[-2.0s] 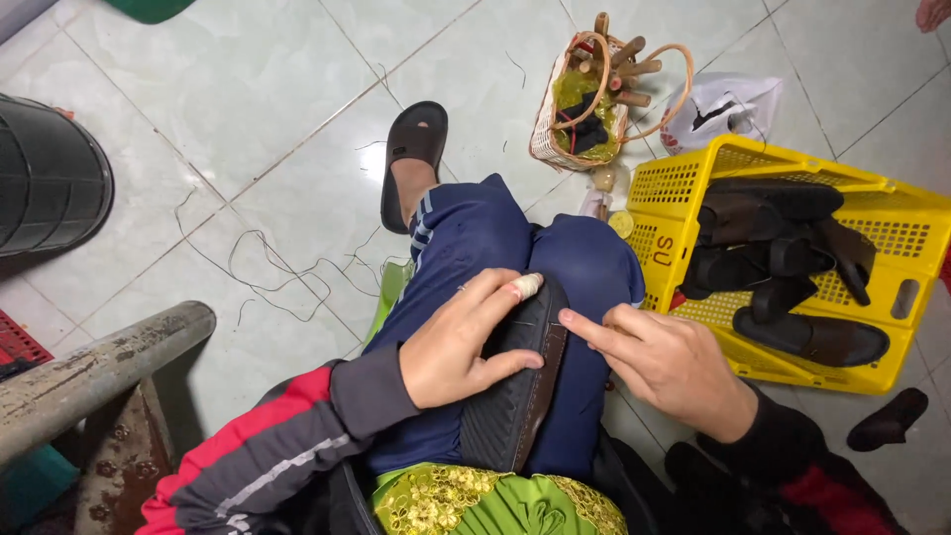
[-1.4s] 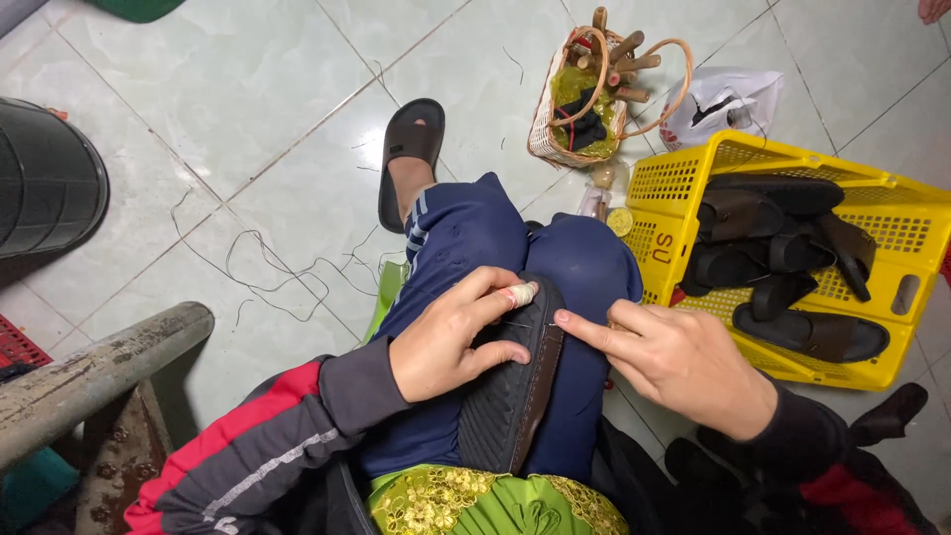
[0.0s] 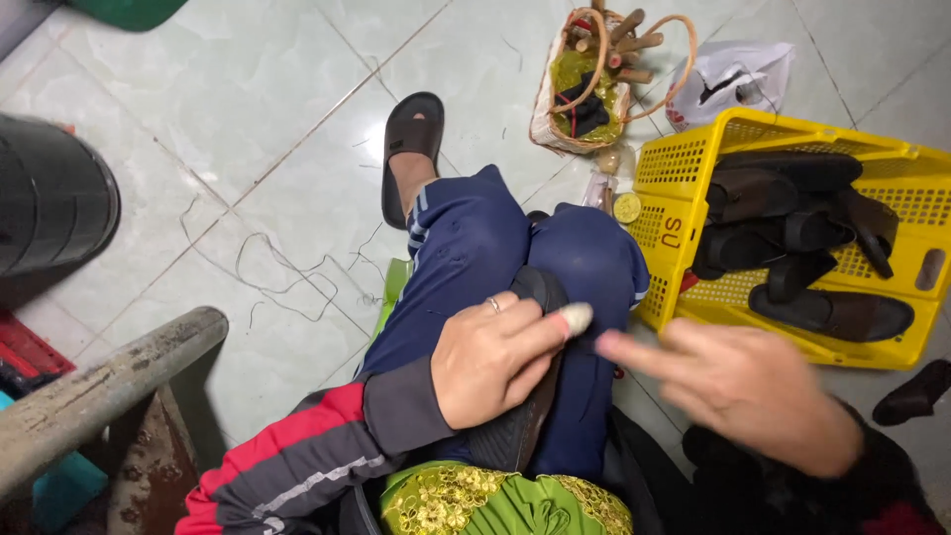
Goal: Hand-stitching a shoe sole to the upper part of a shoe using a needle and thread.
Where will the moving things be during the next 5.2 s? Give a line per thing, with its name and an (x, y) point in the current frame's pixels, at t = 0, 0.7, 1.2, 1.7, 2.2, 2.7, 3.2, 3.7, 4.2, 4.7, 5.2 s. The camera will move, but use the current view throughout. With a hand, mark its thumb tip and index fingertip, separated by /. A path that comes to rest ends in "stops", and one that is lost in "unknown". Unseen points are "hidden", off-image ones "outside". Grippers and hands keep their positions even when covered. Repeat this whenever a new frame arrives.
brown slide sandal with black ribbed sole: (517, 379) (523, 364) (522, 373) (522, 363) (522, 363) (510, 375) (506, 378) (513, 377) (506, 383) (509, 371) (511, 358)
stitching awl with wooden handle: hidden (591, 333) (612, 341) (636, 349) (624, 324) (606, 335) (592, 337) (579, 340) (567, 342) (583, 341) (601, 345)
dark stitching thread: hidden (562, 324) (569, 330) (574, 338) (569, 302) (549, 331) (545, 331) (551, 332) (540, 326) (529, 320) (568, 324)
left hand: (546, 348)/(583, 308) (548, 356)/(541, 350) (549, 365)/(509, 294) (541, 235)/(581, 271) (379, 183)/(431, 221) (527, 367)/(533, 280) (526, 370)/(530, 287) (529, 364)/(534, 293) (531, 370)/(530, 293) (506, 327)/(502, 305) (513, 353)/(502, 336)
right hand: (667, 376)/(604, 337) (599, 346)/(591, 323) (632, 352)/(618, 313) (595, 349)/(583, 346) (588, 332)/(582, 296) (596, 356)/(561, 317) (600, 368)/(562, 324) (601, 366)/(563, 324) (555, 355)/(557, 330) (559, 348)/(571, 320) (674, 380)/(631, 324)

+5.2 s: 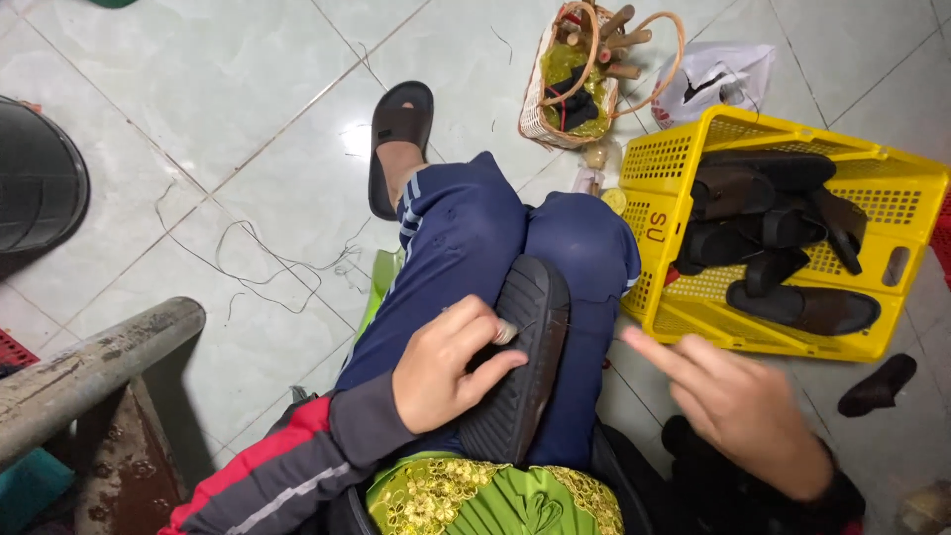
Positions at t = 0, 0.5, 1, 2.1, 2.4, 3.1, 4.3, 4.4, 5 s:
brown slide sandal with black ribbed sole: (516, 361) (511, 365) (523, 372) (522, 362) (518, 361) (514, 369) (526, 377) stops
stitching awl with wooden handle: (606, 349) (625, 353) (608, 366) (571, 420) (563, 419) (624, 408) hidden hidden (664, 380)
red-handled thread snips: hidden hidden hidden hidden hidden hidden (568, 349) (573, 350) (611, 354)
dark stitching thread: (572, 327) (538, 320) (522, 330) (555, 389) (543, 387) (555, 344) (620, 311) (619, 296) (611, 258)
left hand: (518, 356)/(507, 339) (495, 347)/(481, 318) (510, 343)/(488, 333) (334, 249)/(341, 208) (521, 340)/(499, 343) (507, 333)/(503, 313) (605, 315)/(589, 315) (599, 311)/(576, 309) (596, 288)/(569, 288)
right hand: (676, 384)/(634, 327) (572, 378)/(595, 328) (572, 355)/(570, 332) (562, 404)/(556, 392) (547, 399)/(546, 389) (581, 394)/(569, 360) (581, 356)/(583, 362) (579, 363)/(581, 373) (630, 352)/(622, 331)

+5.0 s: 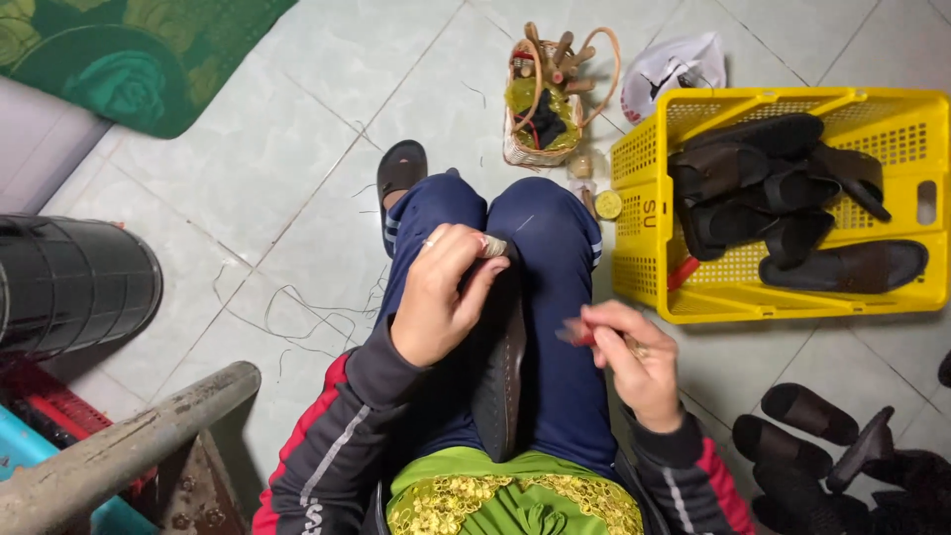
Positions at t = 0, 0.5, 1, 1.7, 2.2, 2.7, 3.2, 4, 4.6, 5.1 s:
brown slide sandal with black ribbed sole: (498, 354) (498, 354) (498, 354) (497, 354) (493, 361) (485, 344) (485, 344) (485, 344) (541, 364) (515, 276)
stitching awl with wooden handle: (636, 349) (581, 331) (573, 324) (574, 321) (549, 315) (700, 367) hidden hidden hidden hidden
red-handled thread snips: (581, 333) (506, 291) (471, 274) (306, 365) (265, 347) (700, 328) (634, 345) (577, 392) stops
dark stitching thread: (520, 229) (503, 214) (546, 247) (487, 309) (489, 310) hidden hidden hidden hidden hidden
left hand: (512, 257)/(492, 263) (499, 252)/(483, 255) (525, 270)/(514, 267) (469, 328)/(459, 314) (474, 327)/(471, 330) (280, 281)/(301, 288) (405, 306)/(380, 269) (402, 334)/(368, 294) (392, 349)/(387, 324) (496, 359)/(500, 293)
right hand: (599, 329)/(586, 309) (529, 318)/(540, 283) (524, 305)/(532, 283) (547, 311)/(544, 274) (534, 301)/(529, 272) (674, 350)/(678, 316) (627, 366)/(630, 366) (602, 320)/(601, 298) (542, 299)/(526, 245) (499, 445)/(511, 419)

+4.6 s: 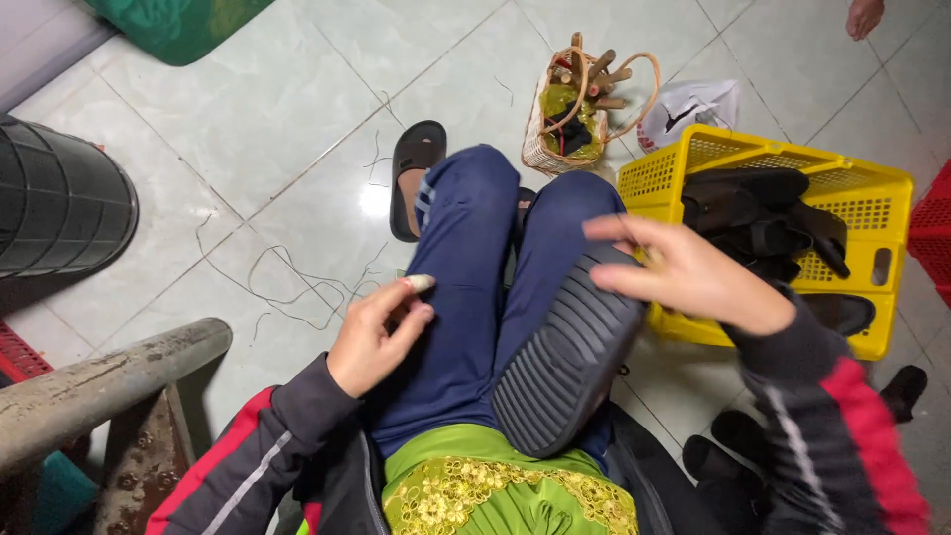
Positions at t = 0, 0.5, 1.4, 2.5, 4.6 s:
brown slide sandal with black ribbed sole: (572, 349) (550, 267) (534, 280) (533, 273) (537, 281)
stitching awl with wooden handle: hidden hidden (560, 339) (571, 364) (586, 401)
left hand: (432, 310)/(430, 285) (540, 333)/(538, 278) (512, 366)/(504, 303) (529, 389)/(513, 308) (503, 338)/(513, 330)
right hand: (601, 280)/(587, 230) (527, 420)/(550, 392) (532, 329)/(542, 300) (555, 379)/(533, 350) (370, 493)/(384, 486)

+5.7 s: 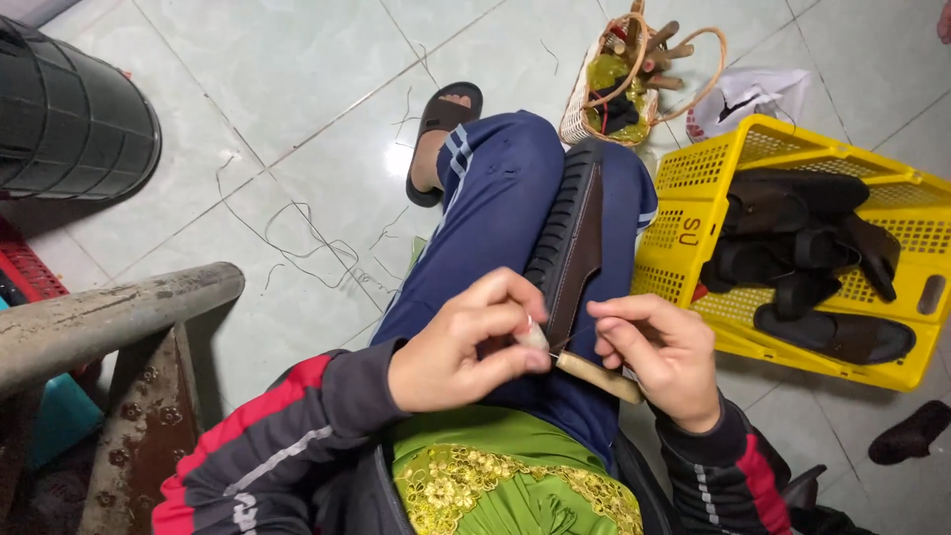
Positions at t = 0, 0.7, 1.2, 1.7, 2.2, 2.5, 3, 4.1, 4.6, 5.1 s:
brown slide sandal with black ribbed sole: (566, 245) (573, 243) (577, 253) (577, 253) (561, 245) (558, 247) (557, 250) (552, 269) (563, 262) (563, 262)
stitching awl with wooden handle: (597, 376) (571, 352) (696, 331) (818, 311) (591, 351) (596, 355) (603, 363) hidden (563, 360) (598, 383)
dark stitching thread: (553, 342) (535, 338) (601, 335) (575, 348) (598, 316) (598, 316) (598, 316) hidden hidden (518, 353)
left hand: (549, 364)/(540, 355) (524, 368)/(527, 319) (494, 326)/(520, 287) (340, 326)/(365, 249) (552, 371)/(548, 268) (545, 370)/(544, 268) (535, 374)/(545, 277) (532, 400)/(539, 307) (520, 392)/(526, 398) (508, 366)/(510, 347)
right hand: (601, 326)/(590, 316) (572, 360)/(571, 339) (867, 331)/(860, 287) (829, 337)/(853, 283) (579, 368)/(555, 333) (581, 365)/(550, 335) (594, 374)/(556, 335) (546, 383)/(544, 363) (560, 371)/(565, 360) (586, 384)/(560, 357)

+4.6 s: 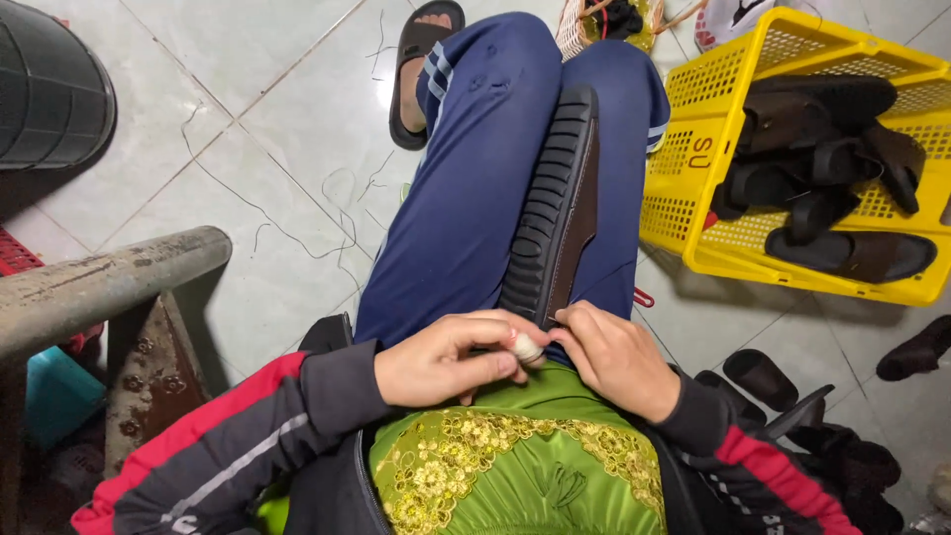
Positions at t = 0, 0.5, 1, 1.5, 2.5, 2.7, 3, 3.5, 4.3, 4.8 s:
brown slide sandal with black ribbed sole: (553, 208) (553, 208) (553, 208) (553, 208) (551, 227) (544, 230) (547, 216) (550, 235) (550, 222) (550, 233)
stitching awl with wooden handle: (559, 320) (597, 342) (605, 350) (612, 358) (804, 383) (911, 360) (594, 358) (595, 370) (599, 332) (586, 345)
dark stitching thread: hidden (509, 317) (521, 327) (544, 325) (542, 349) (545, 351) (537, 337) (535, 330) hidden hidden
left hand: (512, 359)/(519, 365) (501, 330)/(502, 310) (473, 325)/(485, 307) (554, 343)/(533, 332) (526, 352)/(521, 280) (511, 334)/(482, 327) (508, 316)/(517, 335) (538, 215)/(560, 251) (538, 352)/(535, 250) (526, 352)/(534, 264)
right hand: (556, 332)/(560, 320) (584, 344)/(555, 318) (572, 370)/(538, 354) (567, 365)/(573, 337) (847, 383)/(838, 380) (875, 356)/(911, 303) (569, 360)/(557, 338) (560, 370)/(549, 361) (581, 341)/(551, 311) (577, 353)/(550, 316)

